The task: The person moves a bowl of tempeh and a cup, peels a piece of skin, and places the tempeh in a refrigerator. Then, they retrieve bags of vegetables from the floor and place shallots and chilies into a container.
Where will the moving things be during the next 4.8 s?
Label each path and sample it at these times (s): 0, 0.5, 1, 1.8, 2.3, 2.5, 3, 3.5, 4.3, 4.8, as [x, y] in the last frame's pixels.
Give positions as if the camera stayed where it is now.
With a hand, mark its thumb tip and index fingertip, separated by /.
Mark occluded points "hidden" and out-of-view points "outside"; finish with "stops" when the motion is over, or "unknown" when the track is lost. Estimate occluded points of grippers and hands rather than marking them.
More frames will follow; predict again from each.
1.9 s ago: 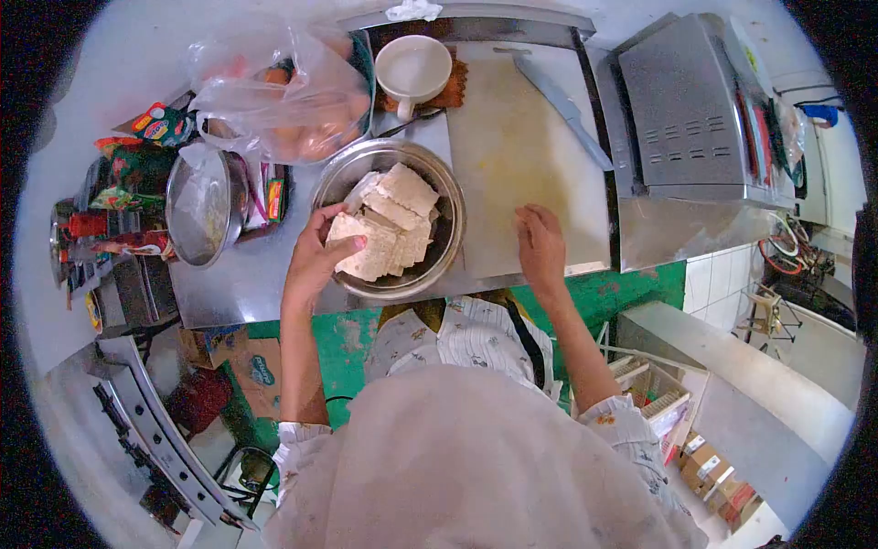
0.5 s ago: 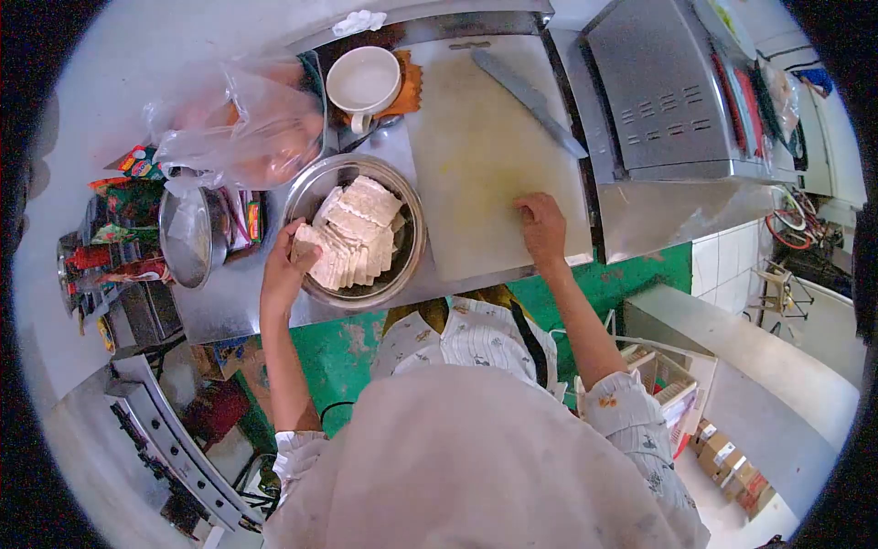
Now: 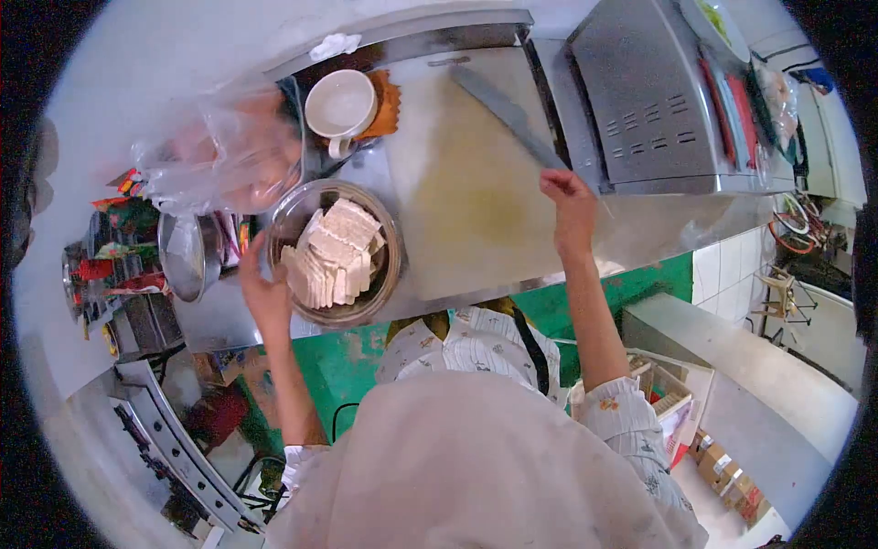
grey-blue kitchen knife: [513, 119] [510, 114] [532, 214] [520, 512] outside outside outside outside [653, 530] [690, 502]
left hand: [289, 257]/[274, 229] [516, 166]/[517, 163] [543, 249]/[540, 252] [506, 516]/[502, 512] outside outside outside outside [648, 534]/[645, 533] [683, 508]/[681, 508]
right hand: [545, 178]/[545, 171] [532, 142]/[536, 130] [528, 269]/[541, 253] [519, 523]/[521, 526] outside outside outside outside [663, 528]/[664, 527] [696, 500]/[696, 498]

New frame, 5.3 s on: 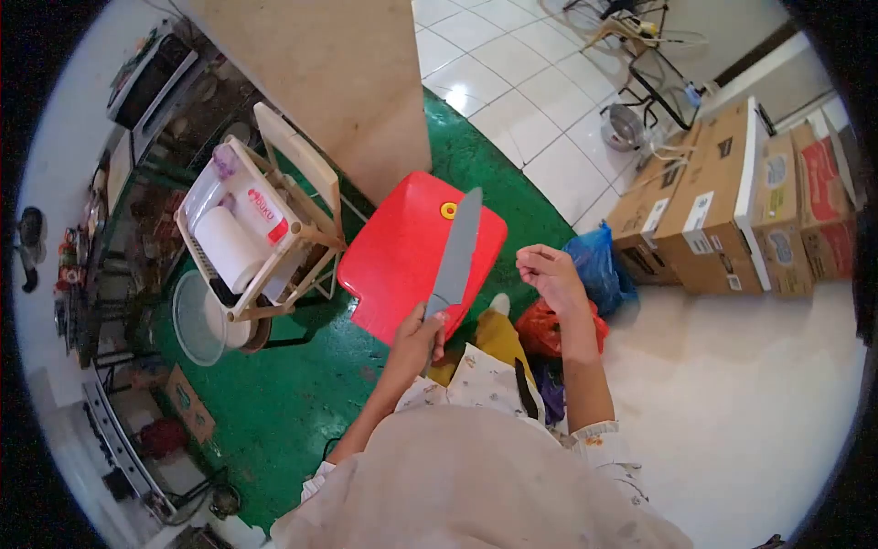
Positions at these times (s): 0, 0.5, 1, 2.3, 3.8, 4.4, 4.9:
grey-blue kitchen knife: [453, 272] [406, 255] [355, 288] [419, 396] [404, 418] [415, 432] [418, 379]
red trash bin lid: [418, 259] [418, 259] [418, 259] [418, 259] [419, 274] [419, 271] [409, 280]
left hand: [443, 310]/[442, 319] [415, 280]/[425, 279] [369, 301]/[379, 295] [445, 396]/[446, 384] [428, 419]/[428, 405] [439, 432]/[439, 417] [441, 383]/[444, 367]
right hand: [523, 250]/[520, 249] [567, 196]/[563, 199] [511, 168]/[510, 171] [477, 146]/[475, 149] [459, 186]/[460, 191] [454, 202]/[453, 200] [505, 172]/[511, 173]

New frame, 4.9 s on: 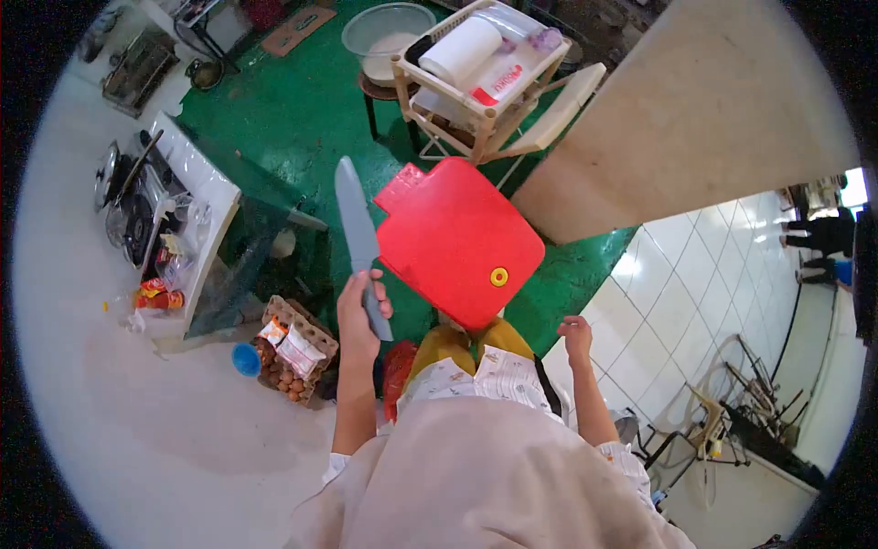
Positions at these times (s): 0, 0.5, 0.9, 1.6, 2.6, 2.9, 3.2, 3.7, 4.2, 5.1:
grey-blue kitchen knife: [362, 246] [376, 227] [296, 185] [292, 114] [409, 44] [409, 52] [406, 55] [403, 51] [396, 39] outside
clear plastic bowl of batter: [390, 40] [390, 40] [390, 40] [390, 40] [385, 28] [389, 36] [386, 36] [384, 38] [382, 19] outside
left hand: [361, 269]/[376, 271] [379, 251]/[393, 248] [288, 213]/[301, 212] [220, 167]/[234, 165] [364, 10]/[365, 16] [378, 18]/[377, 21] [369, 22]/[368, 21] [367, 32]/[367, 34] [370, 17]/[369, 20] outside
right hand: [565, 315]/[565, 321] [432, 274]/[430, 264] [295, 251]/[299, 230] [277, 142]/[285, 142] [377, 52]/[390, 57] [379, 56]/[386, 62] [380, 58]/[386, 65] [376, 55]/[383, 63] [367, 48]/[381, 47] outside

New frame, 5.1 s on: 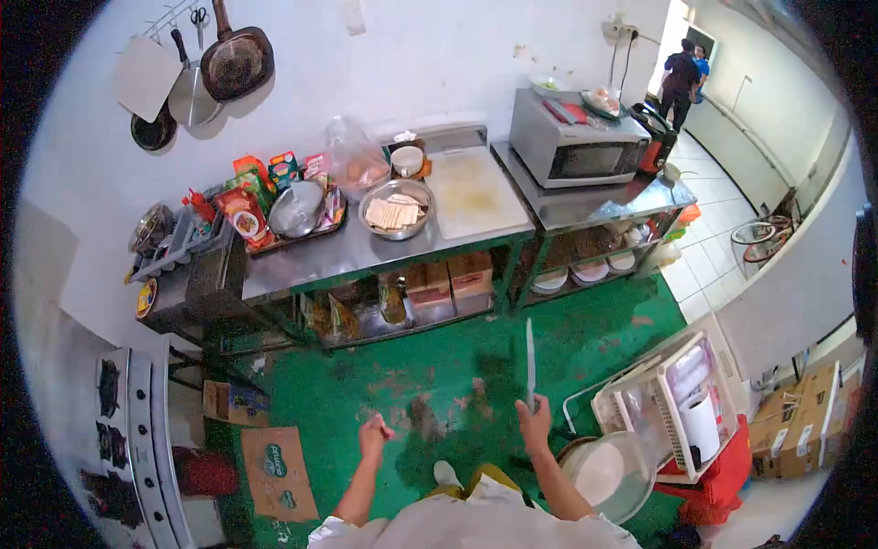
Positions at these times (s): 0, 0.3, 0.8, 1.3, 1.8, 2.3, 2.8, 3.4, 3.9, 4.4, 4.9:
grey-blue kitchen knife: [531, 371] [521, 313] [483, 205] [484, 194] [477, 185] stops
white cup with handle: [407, 161] [407, 161] [407, 161] [407, 161] [405, 159] [407, 162] [450, 177] [460, 177] stops
orange cloth with zigzag edges: [417, 169] [417, 169] [417, 169] [417, 169] [417, 169] [417, 169] [417, 169] [413, 157] [437, 124] [472, 130] [481, 152]
left hand: [383, 412]/[388, 421] [385, 373]/[389, 377] [382, 259]/[382, 261] [375, 191]/[373, 194] [389, 168]/[389, 171] [373, 175]/[374, 178] [404, 159]/[403, 160] [414, 153]/[410, 153] [419, 111]/[420, 112] [461, 116]/[456, 117] [467, 138]/[464, 139]
right hand: [520, 400]/[528, 398] [517, 332]/[523, 330] [490, 197]/[493, 186] [478, 184]/[485, 173] [396, 165]/[403, 135] [398, 165]/[405, 137] [443, 177]/[446, 150] [455, 171]/[457, 149] [440, 115]/[441, 108] [476, 121]/[474, 115] [490, 128]/[487, 130]

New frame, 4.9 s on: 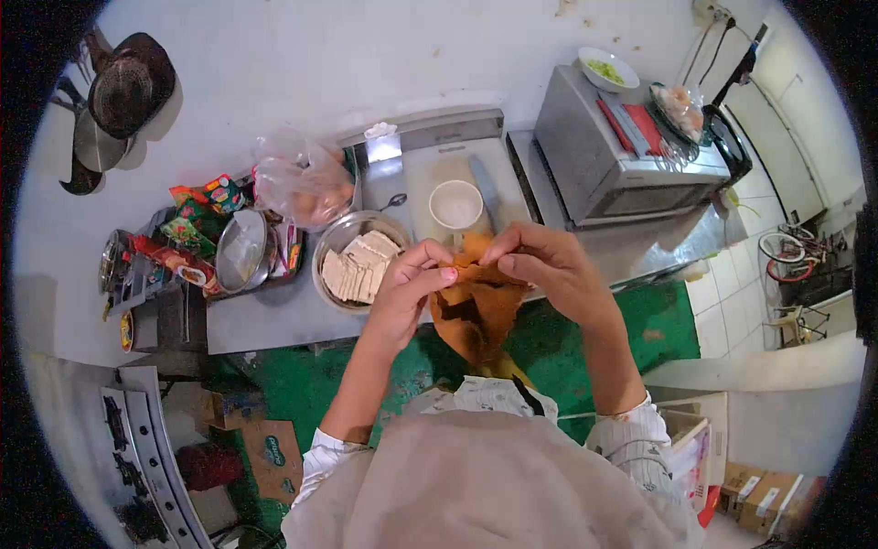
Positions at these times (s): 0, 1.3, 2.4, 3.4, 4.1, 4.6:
orange cloth with zigzag edges: [476, 302] [555, 328] [581, 347] [460, 402] [217, 325] [287, 329]
left hand: [450, 267]/[446, 265] [565, 327]/[562, 311] [591, 351]/[597, 328] [419, 433]/[406, 424] [185, 350]/[177, 338] [275, 368]/[273, 364]
right hand: [502, 260]/[495, 259] [603, 324]/[610, 316] [603, 325]/[609, 302] [492, 388]/[481, 380] [233, 303]/[228, 298] [319, 340]/[314, 337]

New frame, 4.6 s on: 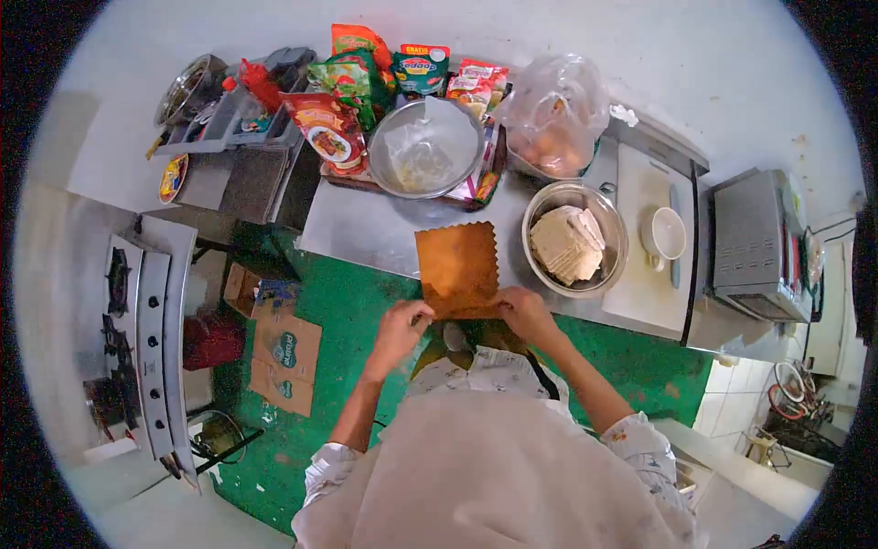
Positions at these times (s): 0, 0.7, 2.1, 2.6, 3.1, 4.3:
white cup with handle: [664, 235] [664, 235] [664, 235] [664, 235] [664, 235] [632, 139]
orange cloth with zigzag edges: [458, 270] [456, 250] [629, 142] [673, 136] stops
left hand: [429, 314]/[429, 309] [430, 257]/[421, 246] [524, 224]/[515, 219] [530, 218]/[521, 214] [535, 214]/[528, 210] [495, 259]/[486, 253]
right hand: [503, 302]/[498, 296] [468, 248]/[481, 239] [594, 170]/[595, 141] [657, 165]/[658, 158] [668, 253]/[657, 260] [621, 161]/[613, 172]

